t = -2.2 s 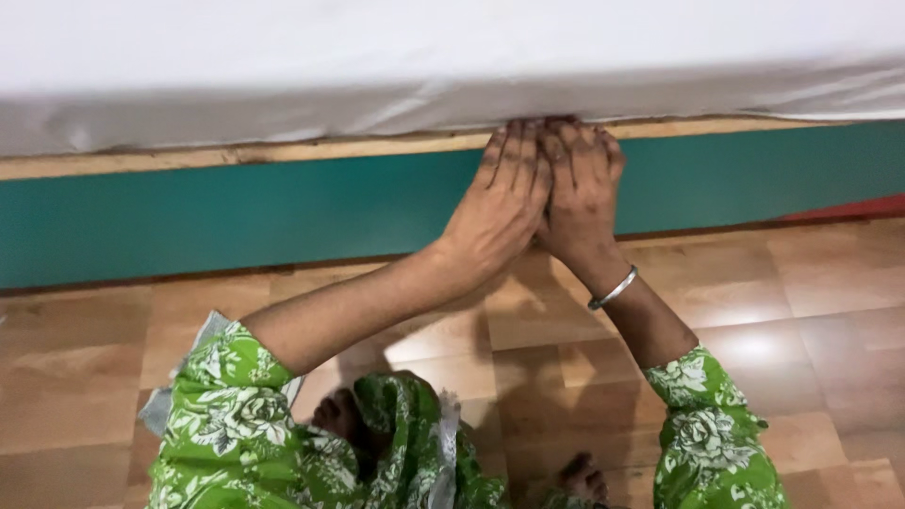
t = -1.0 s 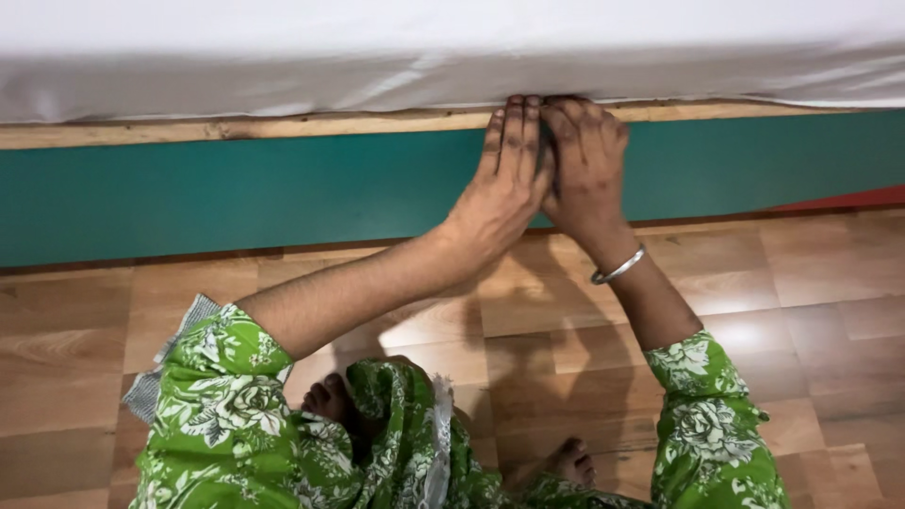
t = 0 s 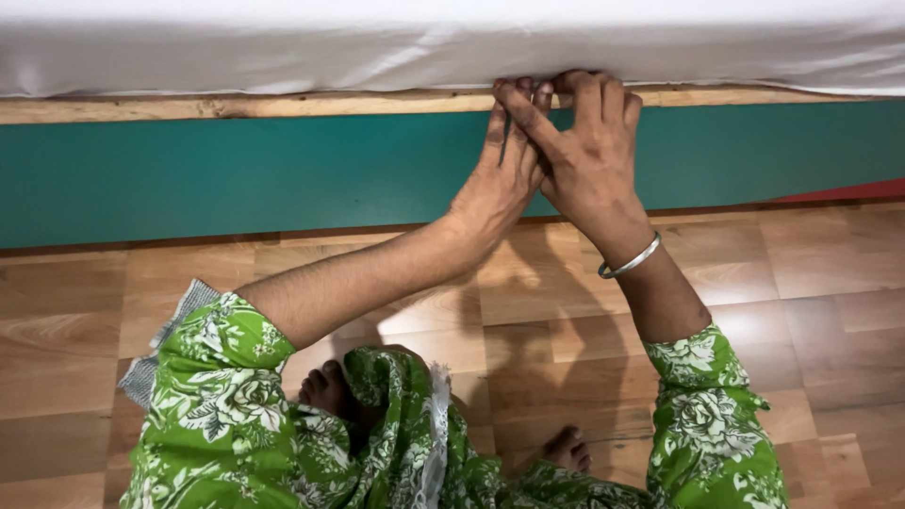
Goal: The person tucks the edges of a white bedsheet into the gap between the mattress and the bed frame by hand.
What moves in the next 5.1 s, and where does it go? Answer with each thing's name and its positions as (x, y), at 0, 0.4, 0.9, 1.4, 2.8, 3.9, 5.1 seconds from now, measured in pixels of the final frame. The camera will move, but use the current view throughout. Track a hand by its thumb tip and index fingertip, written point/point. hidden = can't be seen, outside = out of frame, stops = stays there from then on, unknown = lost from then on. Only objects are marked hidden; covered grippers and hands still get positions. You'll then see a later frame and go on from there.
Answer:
white bedsheet: (452, 45) (448, 43) (446, 52) (442, 58) (451, 62) (458, 69) (464, 67)
left hand: (511, 195)/(543, 122) (509, 190)/(546, 124) (507, 194)/(548, 136) (506, 193)/(553, 136) (509, 195)/(550, 137) (510, 187)/(557, 131) (571, 152)/(581, 104)
right hand: (534, 132)/(504, 91) (537, 138)/(514, 100) (558, 147)/(517, 101) (562, 148)/(520, 102) (571, 151)/(539, 103) (573, 156)/(566, 100) (582, 169)/(615, 121)

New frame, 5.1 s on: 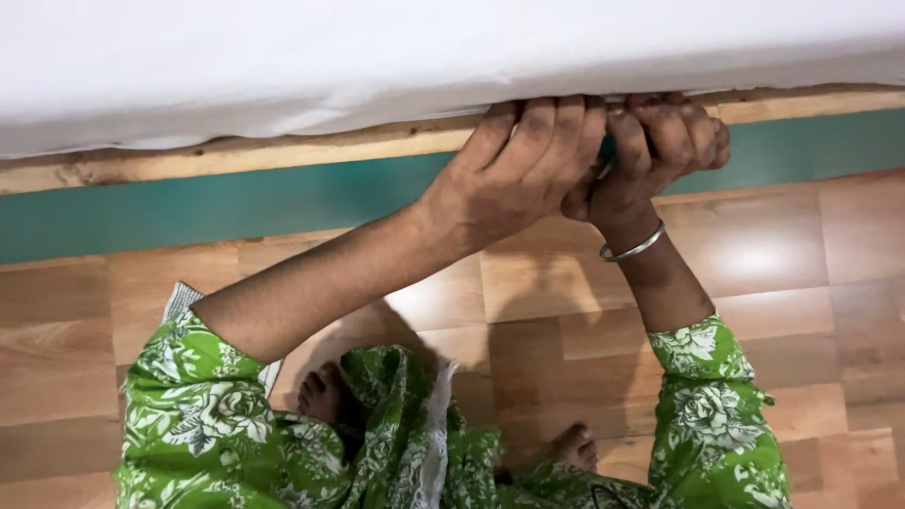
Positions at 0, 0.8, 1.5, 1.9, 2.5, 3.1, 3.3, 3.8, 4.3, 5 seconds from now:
white bedsheet: (452, 57) (534, 37) (532, 29) outside outside outside (472, 1) (477, 10) (445, 14) (399, 29)
left hand: (568, 144)/(576, 92) (618, 151)/(651, 83) (607, 135)/(641, 81) (597, 134)/(592, 75) (597, 133)/(614, 69) (521, 145)/(523, 96) (526, 154)/(517, 101) (511, 150)/(513, 95) (484, 153)/(477, 103) (460, 165)/(457, 116)
right hand: (579, 161)/(613, 109) (691, 135)/(715, 73) (668, 125)/(702, 65) (620, 128)/(624, 77) (618, 72)/(637, 54) (533, 110)/(542, 72) (536, 111)/(547, 77) (524, 127)/(538, 74) (489, 120)/(501, 79) (467, 141)/(483, 82)

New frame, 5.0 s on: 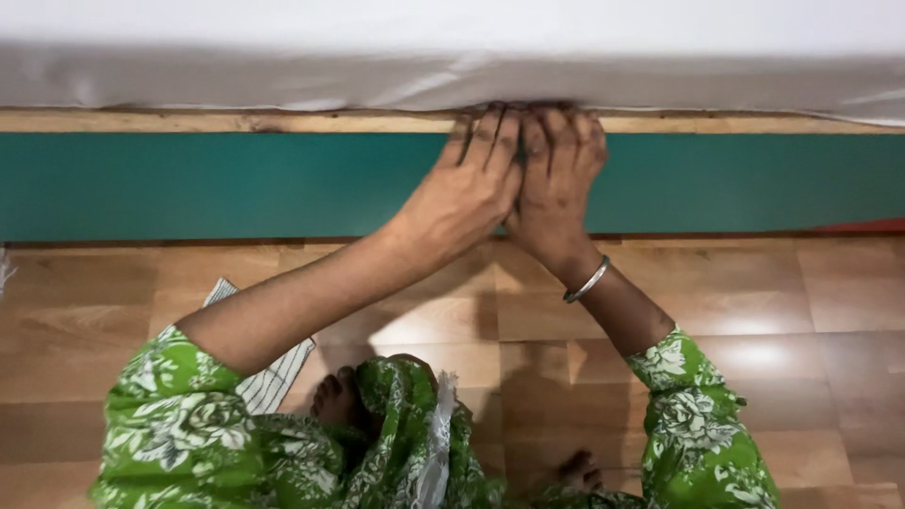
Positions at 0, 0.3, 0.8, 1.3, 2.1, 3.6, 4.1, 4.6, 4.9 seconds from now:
white bedsheet: (452, 57) (422, 40) (388, 55) (475, 49) (519, 51) (565, 35) (564, 59) (575, 36) (577, 50)
left hand: (498, 186)/(499, 139) (420, 188)/(432, 139) (423, 155)/(410, 139) (492, 172)/(496, 130) (543, 161)/(544, 126) (653, 187)/(684, 147) (670, 170)/(693, 138) (656, 195)/(683, 164) (693, 195)/(711, 160)
right hand: (506, 163)/(528, 109) (446, 168)/(435, 110) (419, 151)/(427, 109) (523, 168)/(524, 114) (525, 168)/(548, 116) (658, 172)/(697, 116) (674, 132)/(700, 112) (673, 159)/(721, 117) (717, 159)/(740, 125)

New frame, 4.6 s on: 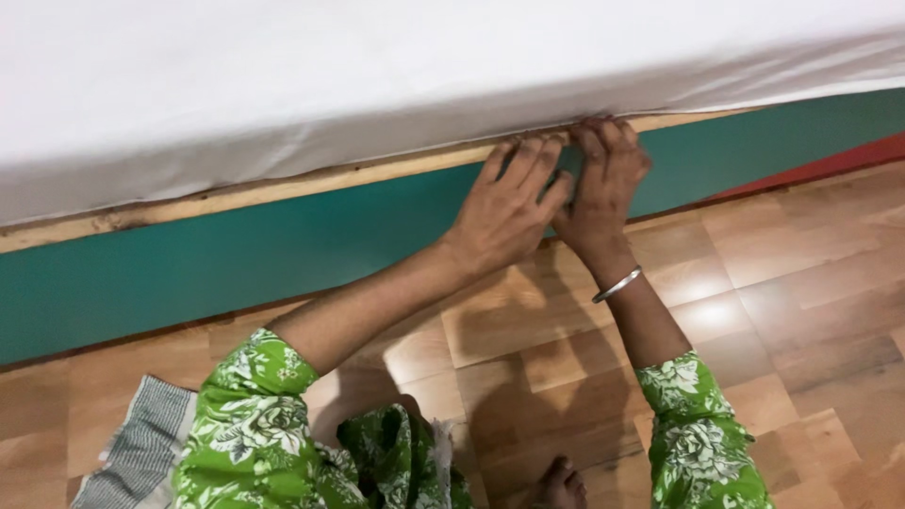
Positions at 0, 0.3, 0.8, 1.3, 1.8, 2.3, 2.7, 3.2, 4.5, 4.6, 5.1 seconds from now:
white bedsheet: (431, 73) (437, 86) (440, 103) (457, 92) (404, 123) (429, 98) (432, 95) (429, 97) (423, 104) (414, 91) (392, 121)
left hand: (544, 203)/(558, 170) (575, 197)/(581, 163) (581, 183)/(578, 151) (583, 206)/(590, 180) (639, 196)/(638, 165) (583, 194)/(579, 162) (592, 187)/(590, 163) (570, 198)/(579, 168) (543, 198)/(546, 180) (534, 201)/(538, 177) (499, 227)/(497, 202)
right hand: (551, 167)/(577, 124) (587, 160)/(596, 127) (581, 142)/(596, 127) (598, 172)/(642, 121) (688, 145)/(691, 121) (623, 175)/(647, 120) (626, 159)/(627, 122) (582, 161)/(622, 119) (551, 163)/(573, 135) (548, 169)/(569, 132) (506, 194)/(508, 163)

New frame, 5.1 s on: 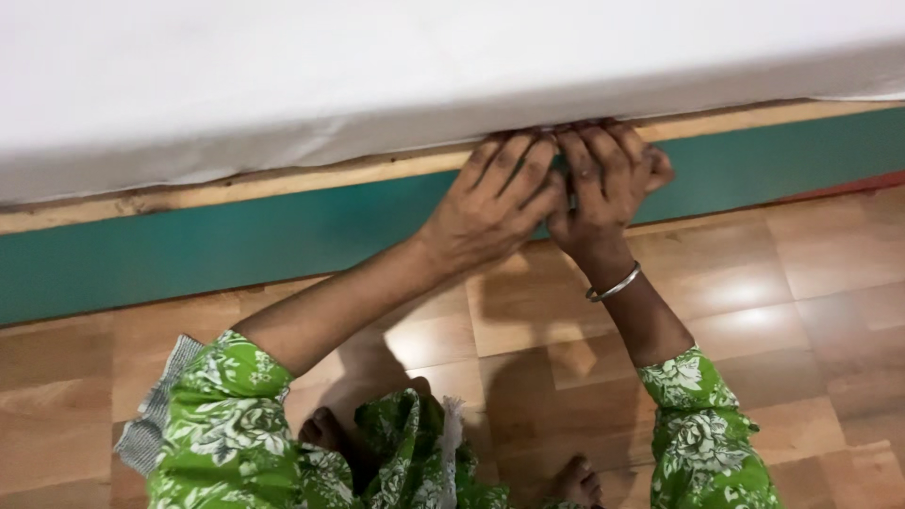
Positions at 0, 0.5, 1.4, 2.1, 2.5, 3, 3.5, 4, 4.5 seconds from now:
white bedsheet: (445, 73) (442, 60) (375, 70) (404, 43) (417, 71) (273, 81) (251, 86) (291, 66) (356, 72)
left hand: (547, 198)/(548, 171) (555, 176)/(556, 152) (490, 180)/(469, 167) (475, 163)/(474, 128) (343, 188)/(311, 131) (253, 186)/(189, 137) (120, 193)/(59, 149) (140, 169)/(111, 142) (226, 260)/(197, 230)
right hand: (558, 163)/(564, 129) (557, 141)/(566, 114) (476, 159)/(484, 138) (468, 138)/(478, 110) (363, 185)/(333, 130) (304, 175)/(271, 140) (233, 222)/(182, 163) (199, 189)/(152, 146) (290, 205)/(218, 151)

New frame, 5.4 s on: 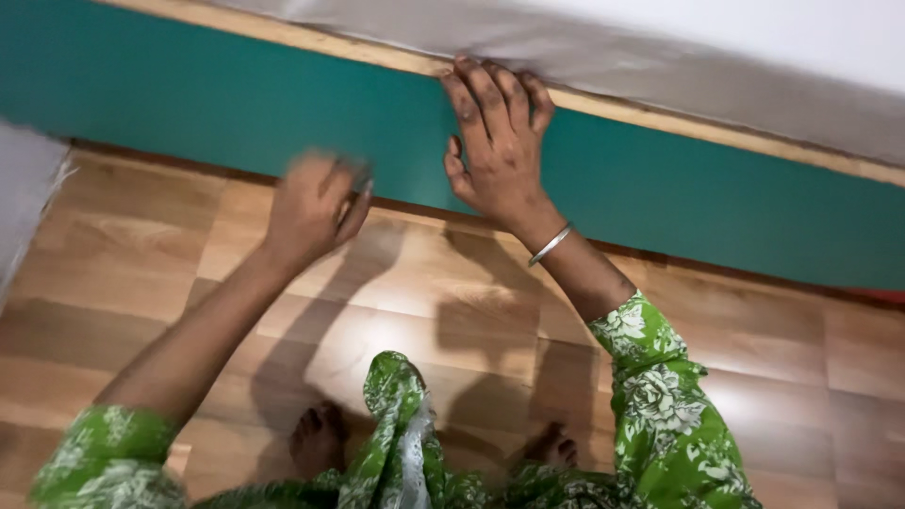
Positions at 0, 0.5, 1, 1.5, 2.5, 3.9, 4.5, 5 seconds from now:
white bedsheet: (608, 49) (533, 17) outside outside outside (542, 20) (566, 5) (558, 33)
left hand: (366, 202)/(363, 179) (361, 64)/(344, 20) (364, 59)/(336, 12) (331, 60)/(312, 4) (486, 109)/(489, 60) (574, 134)/(567, 92) (572, 134)/(572, 93) (625, 144)/(636, 110)
right hand: (460, 137)/(450, 69) (393, 83)/(368, 29) (386, 105)/(367, 36) (341, 105)/(326, 32) (489, 144)/(495, 76) (580, 143)/(590, 90) (583, 156)/(593, 101) (644, 154)/(656, 104)

